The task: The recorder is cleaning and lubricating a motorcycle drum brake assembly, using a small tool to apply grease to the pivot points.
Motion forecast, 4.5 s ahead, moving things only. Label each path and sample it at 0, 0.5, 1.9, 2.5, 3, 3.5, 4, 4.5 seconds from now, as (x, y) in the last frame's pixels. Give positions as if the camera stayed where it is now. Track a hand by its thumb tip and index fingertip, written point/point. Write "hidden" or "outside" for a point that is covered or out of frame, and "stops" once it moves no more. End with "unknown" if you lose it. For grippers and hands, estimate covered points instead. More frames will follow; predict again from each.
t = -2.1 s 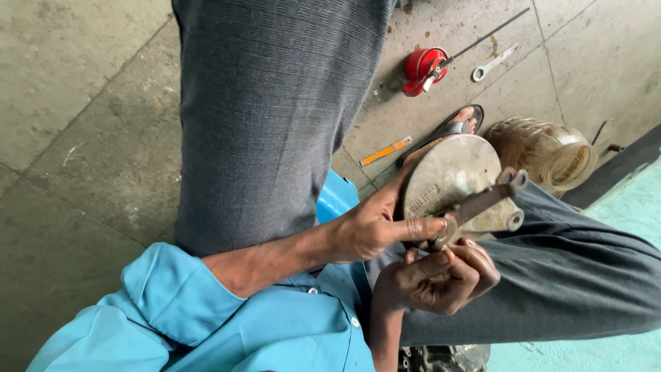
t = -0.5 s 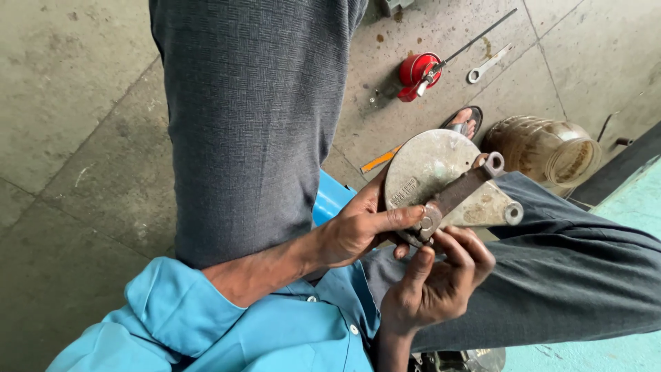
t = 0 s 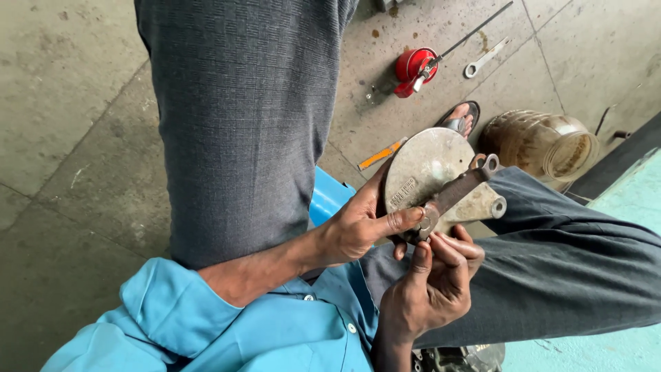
round metal drum brake plate with lever arm: (436, 184) (425, 187) (424, 185) (425, 186) (427, 188) (427, 188) (430, 194) (423, 192)
small metal nut: (427, 240) (416, 237) (421, 239) (423, 244) (424, 246) (424, 245) (440, 257) (473, 314)
left hand: (417, 212)/(419, 147) (411, 208)/(422, 164) (412, 211)/(420, 159) (414, 212)/(419, 155) (414, 215)/(421, 159) (414, 215)/(424, 160) (415, 213)/(430, 162) (403, 208)/(413, 172)
right hand: (421, 242)/(426, 239) (411, 240)/(424, 240) (417, 244)/(429, 236) (418, 246)/(433, 245) (416, 250)/(433, 250) (415, 249)/(432, 245) (439, 260)/(456, 257) (484, 325)/(474, 315)

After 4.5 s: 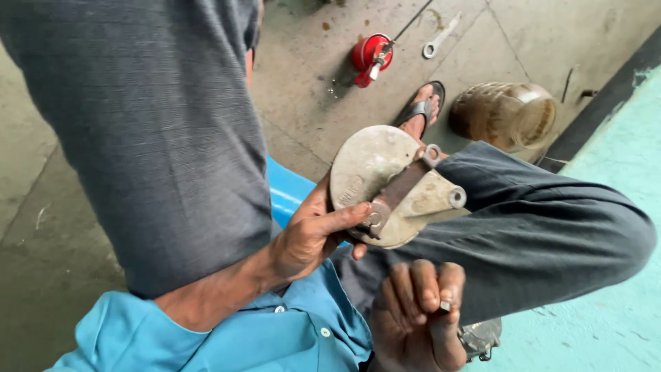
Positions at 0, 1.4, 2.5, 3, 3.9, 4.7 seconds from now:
round metal drum brake plate with lever arm: (384, 186) (392, 190) (394, 179) (391, 179) (395, 176) (389, 173)
small metal nut: (445, 306) hidden (394, 244) (391, 247) (398, 246) (393, 240)
left hand: (364, 206)/(374, 166) (367, 203)/(381, 175) (381, 214)/(387, 152) (379, 213)/(385, 150) (384, 218)/(393, 156) (377, 212)/(384, 149)
right hand: (456, 317)/(447, 306) (415, 300)/(428, 289) (394, 245)/(404, 239) (391, 247)/(402, 241) (388, 241)/(404, 241) (398, 235)/(400, 232)

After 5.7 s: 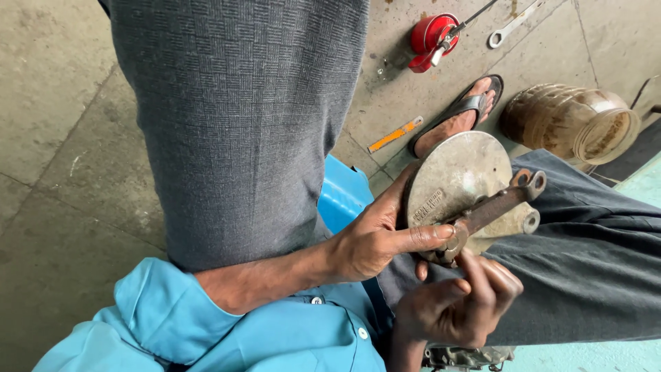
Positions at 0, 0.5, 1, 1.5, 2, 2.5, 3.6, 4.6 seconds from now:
round metal drum brake plate with lever arm: (462, 192) (460, 194) (455, 191) (449, 188) (451, 189) (453, 191) (437, 205) (451, 209)
small metal nut: (452, 262) (453, 264) (447, 258) (444, 249) (451, 251) (455, 254) hidden hidden
left hand: (445, 232)/(453, 163) (449, 235)/(454, 163) (440, 227)/(444, 157) (440, 214)/(449, 157) (433, 223)/(440, 159) (438, 233)/(443, 158) (438, 209)/(437, 198) (439, 209)/(446, 193)
right hand: (458, 269)/(461, 256) (464, 264)/(458, 256) (440, 256)/(457, 252) (449, 253)/(448, 242) (452, 252)/(463, 246) (455, 263)/(461, 247) (426, 240)/(456, 201) (444, 248)/(466, 195)

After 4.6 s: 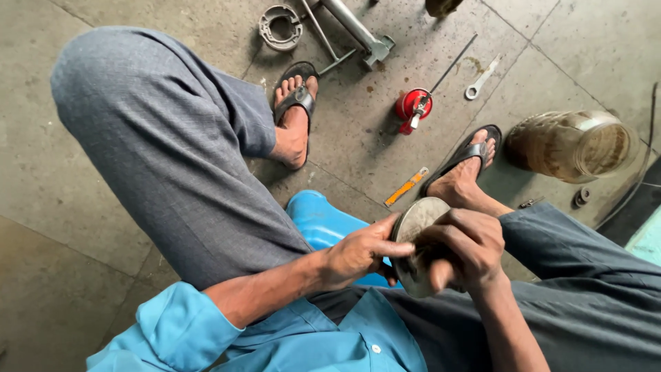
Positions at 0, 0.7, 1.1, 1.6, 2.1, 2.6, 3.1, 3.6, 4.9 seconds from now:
round metal drum brake plate with lever arm: (421, 244) (375, 203) (334, 159) (313, 168) (367, 182) (432, 279) (413, 227) (435, 252) (432, 284)
T-handle socket wrench: (318, 25) (318, 25) (318, 25) (302, 23) (408, 176) (418, 209) (430, 246) (489, 264) outside
left hand: (412, 246)/(427, 229) (384, 207)/(374, 186) (350, 171)/(331, 161) (330, 177)/(306, 170) (372, 231)/(345, 186) (427, 329)/(454, 231) (431, 292)/(409, 138) (435, 305)/(454, 184) (445, 363)/(425, 218)
right hand: (412, 281)/(426, 230) (443, 202)/(445, 180) (348, 90)/(348, 82) (337, 66)/(335, 58) (473, 199)/(416, 190) (407, 237)/(396, 206) (411, 265)/(393, 248) (480, 242)/(457, 239) (459, 288)/(458, 249)

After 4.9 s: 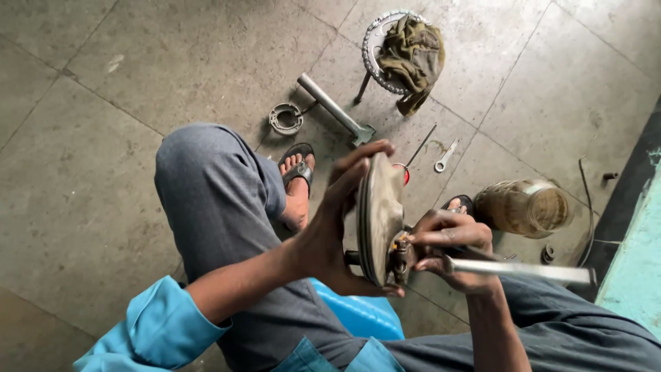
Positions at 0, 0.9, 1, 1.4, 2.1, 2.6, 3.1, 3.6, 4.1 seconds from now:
round metal drum brake plate with lever arm: (380, 219) (382, 175) (382, 176) (393, 177) (396, 181) (399, 188) (396, 198) (388, 215) (376, 209)
T-handle socket wrench: (477, 254) (548, 269) (513, 259) (479, 229) (507, 217) (473, 216) (456, 220) (435, 227) (400, 231)
left hand: (401, 292)/(365, 165) (378, 214)/(377, 176) (374, 210)/(373, 172) (375, 215)/(377, 174) (379, 218)/(379, 180) (381, 221)/(384, 186) (384, 228)/(388, 165) (384, 206)/(383, 185) (369, 195)/(368, 174)
right hand: (418, 266)/(414, 238) (560, 257)/(545, 239) (516, 271)/(511, 252) (480, 240)/(497, 206) (484, 231)/(507, 197) (478, 233)/(495, 201) (455, 228)/(469, 199) (417, 211)/(421, 201) (398, 215)/(395, 215)

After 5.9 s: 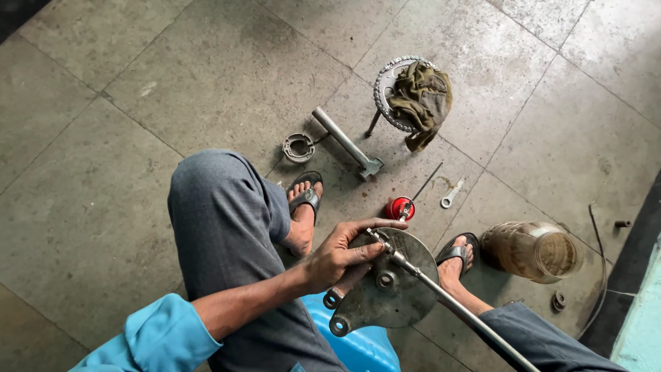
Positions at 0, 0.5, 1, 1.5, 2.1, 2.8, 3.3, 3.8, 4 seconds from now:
round metal drum brake plate with lever arm: (388, 278) (381, 275) (379, 265) (392, 236) (386, 239) (382, 233) hidden hidden hidden
T-handle socket wrench: (470, 318) (470, 318) (447, 292) hidden hidden hidden hidden hidden hidden
left hand: (383, 248)/(404, 228) (379, 249)/(399, 226) (382, 255)/(398, 219) (401, 249)/(398, 217) (391, 249)/(392, 224) (386, 245)/(387, 220) (382, 251)/(389, 212) (366, 266)/(380, 232) (382, 247)/(396, 213)
right hand: (592, 350)/(561, 347) (542, 352)/(519, 357) (506, 321)/(497, 319) (384, 244)/(379, 244) (352, 243)/(354, 248) (394, 240)/(395, 237) (395, 252)/(391, 239) (375, 271)/(379, 262) (394, 254)/(395, 239)

